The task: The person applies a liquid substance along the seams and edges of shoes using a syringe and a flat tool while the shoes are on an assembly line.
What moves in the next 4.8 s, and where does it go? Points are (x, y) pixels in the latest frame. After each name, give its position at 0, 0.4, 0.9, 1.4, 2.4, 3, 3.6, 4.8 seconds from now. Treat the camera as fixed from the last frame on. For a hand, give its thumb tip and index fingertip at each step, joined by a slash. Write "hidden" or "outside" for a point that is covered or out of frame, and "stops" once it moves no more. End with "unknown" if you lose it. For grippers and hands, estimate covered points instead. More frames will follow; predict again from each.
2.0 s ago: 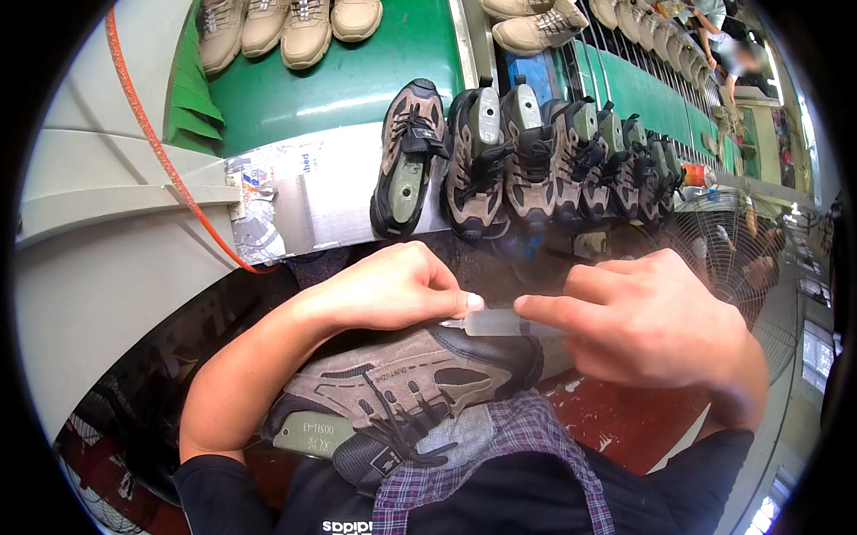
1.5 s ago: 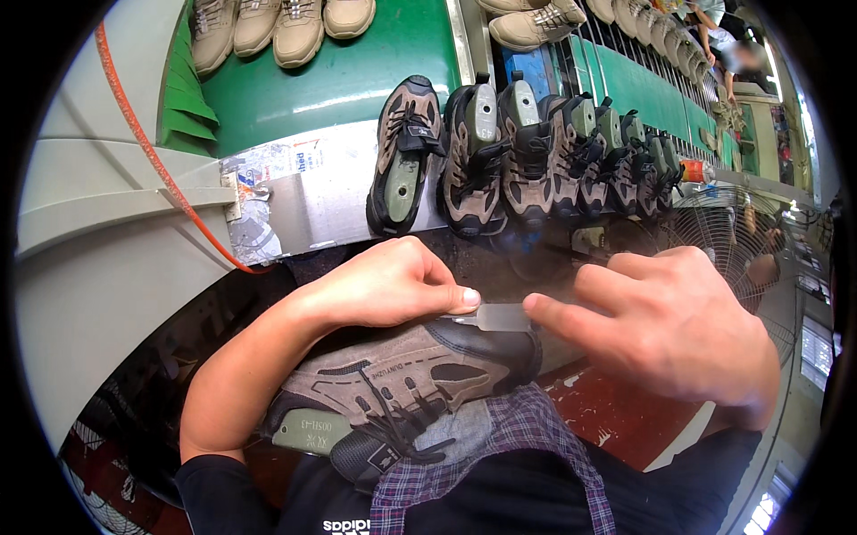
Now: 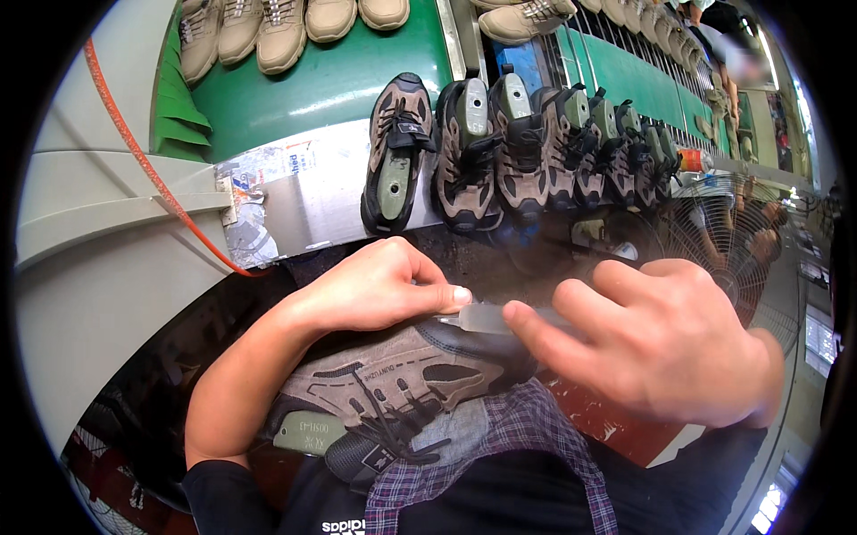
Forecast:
clear plastic syringe: (509, 320) (518, 315) (531, 312) (542, 310) (544, 321) (528, 323) (551, 320) (540, 318)
left hand: (464, 300)/(442, 307) (465, 298)/(439, 307) (461, 294)/(439, 303) (465, 291)/(440, 301) (459, 301)/(447, 303) (461, 300)/(450, 304) (457, 298)/(443, 303) (467, 299)/(433, 322)
right hand: (588, 346)/(535, 309) (595, 343)/(545, 307) (605, 339)/(555, 302) (611, 338)/(563, 303) (613, 351)/(567, 310) (592, 347)/(550, 317) (615, 347)/(573, 313) (602, 336)/(563, 304)

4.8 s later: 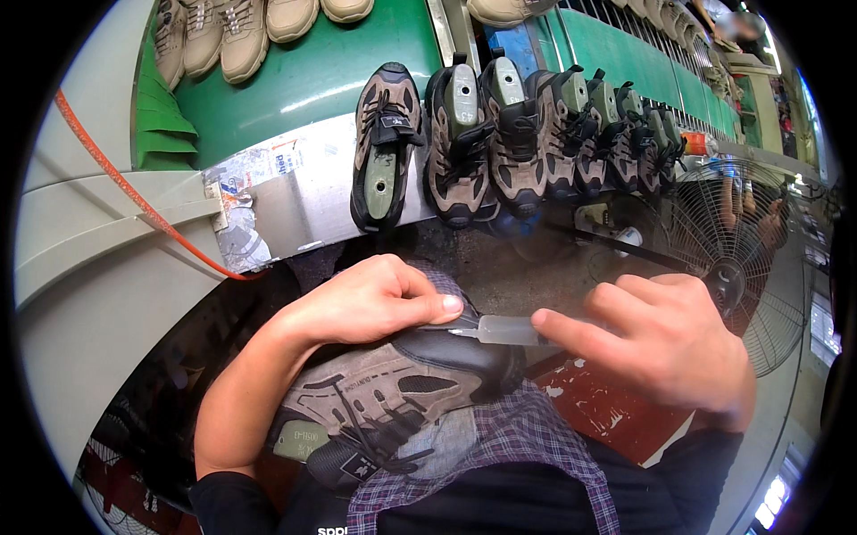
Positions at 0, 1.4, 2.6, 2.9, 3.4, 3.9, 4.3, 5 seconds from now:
clear plastic syringe: (532, 330) (547, 337) (589, 263) (589, 267) (531, 98) (522, 3) (503, 13) (420, 8)
brown and black hiking shoe: (391, 393) (398, 394) (378, 358) (347, 324) (331, 212) (410, 256) (405, 273) (385, 225)
left hand: (456, 305)/(422, 329) (460, 311)/(434, 317) (402, 333)/(389, 260) (352, 292)/(343, 233) (306, 163)/(293, 124) (351, 129)/(401, 133) (352, 141)/(402, 164) (318, 251)/(364, 204)
right hand: (599, 349)/(557, 316) (614, 364)/(566, 329) (597, 294)/(592, 244) (593, 297)/(591, 245) (510, 166)/(506, 107) (504, 47)/(492, 18) (487, 68)/(472, 28) (419, 35)/(415, 16)

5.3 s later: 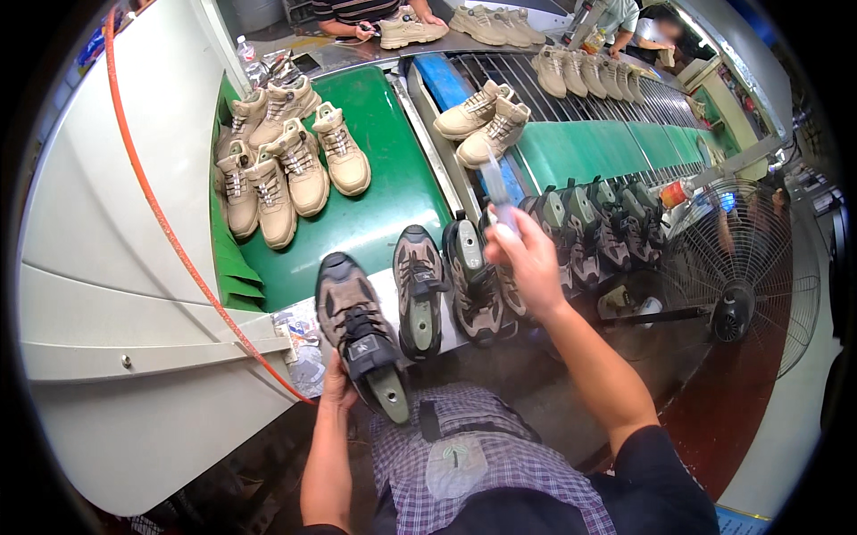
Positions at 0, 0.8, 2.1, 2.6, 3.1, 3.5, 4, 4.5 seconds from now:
clear plastic syringe: (501, 198) (523, 330) (497, 207) (527, 207) (551, 179) (551, 191) (553, 189) (532, 194)
brown and black hiking shoe: (359, 334) (325, 335) stops
brown and black hiking shoe: (419, 290) (419, 290) (467, 339) (491, 354) (529, 362) (528, 366) (526, 369) (520, 367)
left hand: (330, 348)/(364, 336) (383, 329)/(354, 305) (461, 424)/(429, 369) (433, 288)/(489, 286) (474, 288)/(503, 284) (482, 278)/(519, 274) (496, 296)/(498, 280) (480, 298)/(485, 276)
right hand: (495, 228)/(489, 213) (522, 353)/(516, 333) (501, 232)/(482, 218) (529, 243)/(504, 221) (553, 217)/(532, 190) (554, 226)/(534, 201) (555, 228)/(536, 201) (536, 231)/(519, 202)

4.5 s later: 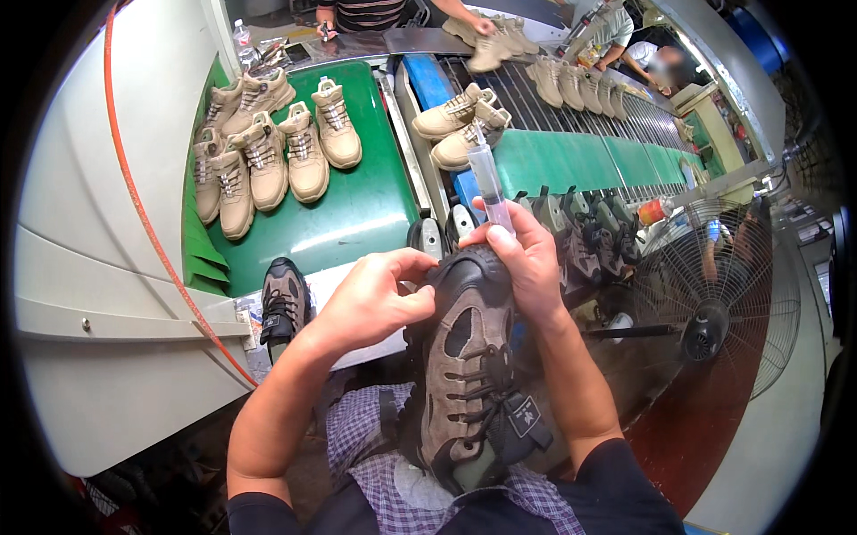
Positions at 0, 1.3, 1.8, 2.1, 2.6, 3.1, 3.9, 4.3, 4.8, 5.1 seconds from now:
clear plastic syringe: (491, 191) (551, 176) (484, 351) (470, 404) (441, 418) (435, 420) (446, 418) (459, 417) (474, 417) (480, 416)
brown and black hiking shoe: (469, 368) (479, 358) (356, 451) (355, 463) stops
left hand: (429, 292)/(438, 272) (455, 274)/(495, 276) (388, 401)/(397, 407) (392, 409)/(398, 415) (404, 405)/(399, 423) (409, 403)/(405, 423) (406, 402)/(401, 421) stops
right hand: (491, 228)/(478, 199) (543, 215)/(530, 185) (487, 383)/(479, 351) (493, 422)/(469, 388) (482, 418)/(443, 407) (488, 425)/(445, 405) (489, 423)/(461, 398) (500, 423)/(471, 398) (511, 427)/(484, 399) (519, 424)/(492, 399)

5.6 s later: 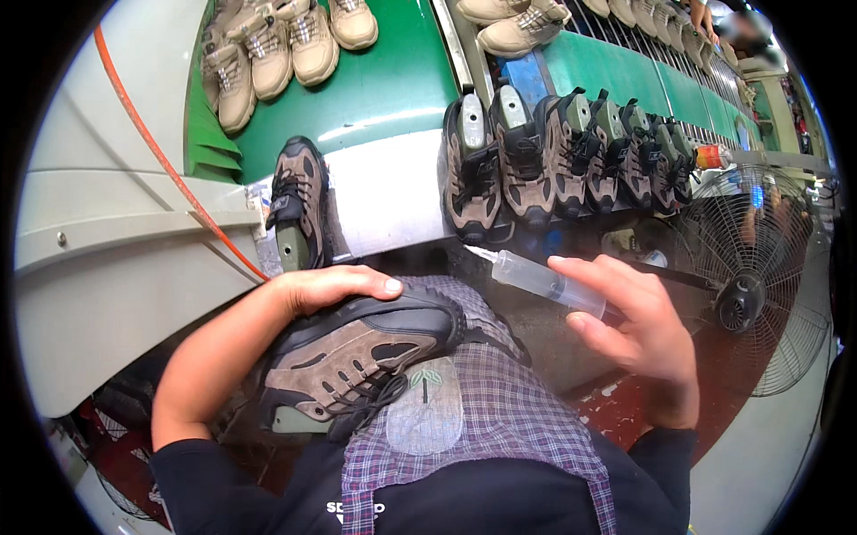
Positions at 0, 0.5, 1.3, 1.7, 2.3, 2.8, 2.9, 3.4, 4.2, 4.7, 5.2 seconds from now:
clear plastic syringe: (552, 286) (539, 199) (431, 85) (416, 155) (431, 170) (449, 184) (452, 193) (433, 180) (429, 172) (517, 181) (512, 260)
brown and black hiking shoe: (359, 358) (342, 297) (375, 275) (323, 290) (349, 293) (353, 300) (351, 301) (344, 300) (341, 279) (331, 270) (340, 240)
left hand: (398, 287)/(407, 307) (313, 199)/(368, 195) (280, 171)/(364, 141) (220, 211)/(327, 160) (244, 214)/(327, 168) (242, 225)/(334, 175) (240, 228)/(333, 172) (237, 225)/(327, 167) (221, 218)/(321, 156) (236, 203)/(316, 150) (280, 166)/(344, 148)
right hand: (574, 321)/(556, 260) (542, 235)/(537, 188) (440, 124)/(436, 76) (433, 192)/(418, 131) (474, 207)/(444, 143) (496, 227)/(470, 161) (500, 235)/(476, 172) (486, 231)/(460, 164) (490, 218)/(481, 177) (536, 228)/(524, 158) (520, 290)/(515, 247)

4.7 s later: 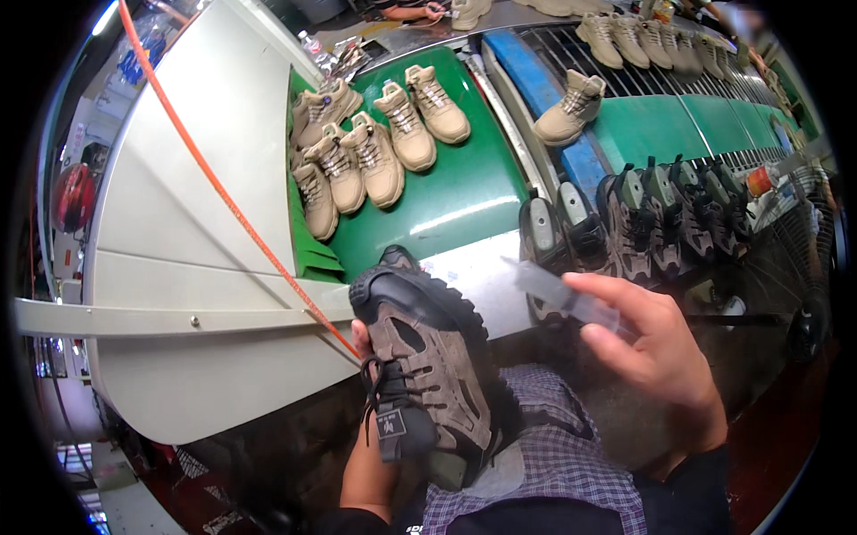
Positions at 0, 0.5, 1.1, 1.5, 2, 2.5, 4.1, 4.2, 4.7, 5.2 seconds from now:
clear plastic syringe: (569, 300) (582, 353) (618, 368) (606, 358) (615, 373) (691, 332) (614, 273) (612, 265) (613, 184) (566, 160)
brown and black hiking shoe: (428, 374) (436, 346) (471, 289) (462, 287) stops
brown and black hiking shoe: (542, 250) (542, 250) (542, 250) (542, 250) (575, 249) (597, 261) (614, 390) (623, 390) hidden (751, 295)
left hand: (349, 321)/(411, 273) (380, 282)/(433, 264) (462, 249)/(445, 245) (475, 229)/(449, 207) (568, 257)/(523, 239) (538, 273)/(519, 260) (482, 367)/(452, 282) (481, 343)/(484, 291) (474, 177)/(487, 189) (481, 165)/(506, 207)
right hand: (587, 335)/(572, 281) (589, 379)/(585, 341) (617, 394)/(622, 359) (605, 386)/(611, 349) (613, 401)/(622, 363) (692, 357)/(690, 322) (609, 305)/(600, 292) (606, 298)/(600, 285) (586, 214)/(587, 203) (565, 203)/(564, 156)

